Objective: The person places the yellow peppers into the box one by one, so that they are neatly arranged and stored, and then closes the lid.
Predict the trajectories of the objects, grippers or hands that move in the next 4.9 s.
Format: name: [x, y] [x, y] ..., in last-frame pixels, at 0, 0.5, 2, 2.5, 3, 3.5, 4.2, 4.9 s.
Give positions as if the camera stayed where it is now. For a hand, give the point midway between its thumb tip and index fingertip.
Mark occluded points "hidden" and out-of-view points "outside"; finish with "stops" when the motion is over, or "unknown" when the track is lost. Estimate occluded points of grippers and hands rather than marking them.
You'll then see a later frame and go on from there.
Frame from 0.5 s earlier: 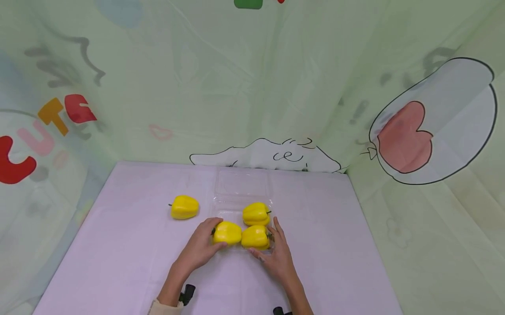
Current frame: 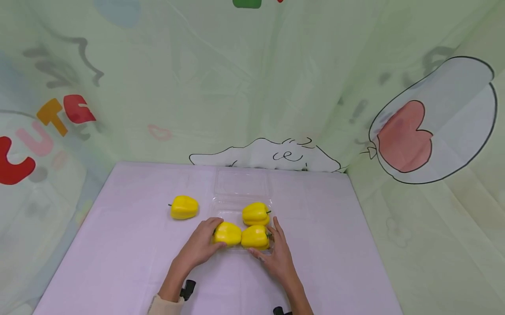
left hand: [236, 232] [236, 233] [236, 233] [236, 233] [237, 231] [221, 216] [190, 201] [191, 202]

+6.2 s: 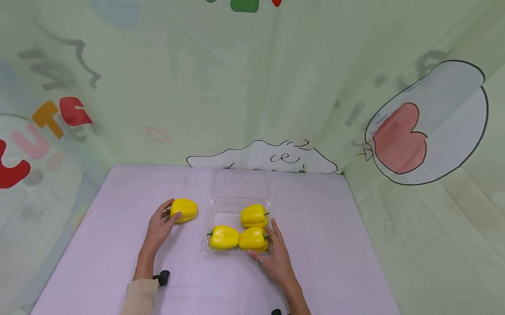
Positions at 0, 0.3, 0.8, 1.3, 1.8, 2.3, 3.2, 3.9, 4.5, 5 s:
yellow bell pepper: [184, 210] [184, 209] [192, 205] [210, 209] [222, 211] [226, 213] stops
left hand: [189, 205] [189, 203] [197, 200] [216, 205] [229, 206] [236, 209] stops

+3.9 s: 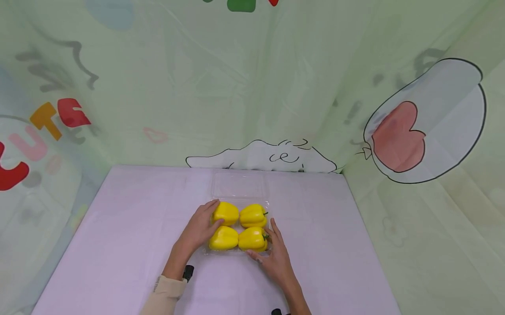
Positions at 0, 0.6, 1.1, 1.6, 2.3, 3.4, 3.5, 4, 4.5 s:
left hand: [233, 211] [233, 212] [234, 212] [234, 212] [234, 212] [220, 200] [216, 197] [221, 190] [222, 191]

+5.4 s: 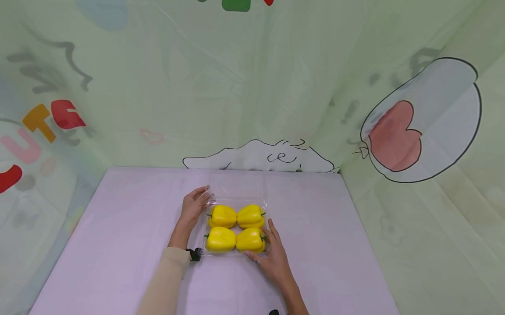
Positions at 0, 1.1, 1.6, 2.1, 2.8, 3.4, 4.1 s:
clear plastic clamshell box: [237, 216] [236, 217] [237, 225] [236, 228] stops
left hand: [220, 190] [219, 196] [213, 212] [214, 236] [216, 246] [217, 253] [216, 254]
right hand: [265, 238] [265, 238] [265, 238] [265, 238] [265, 240] [265, 239] [280, 244]

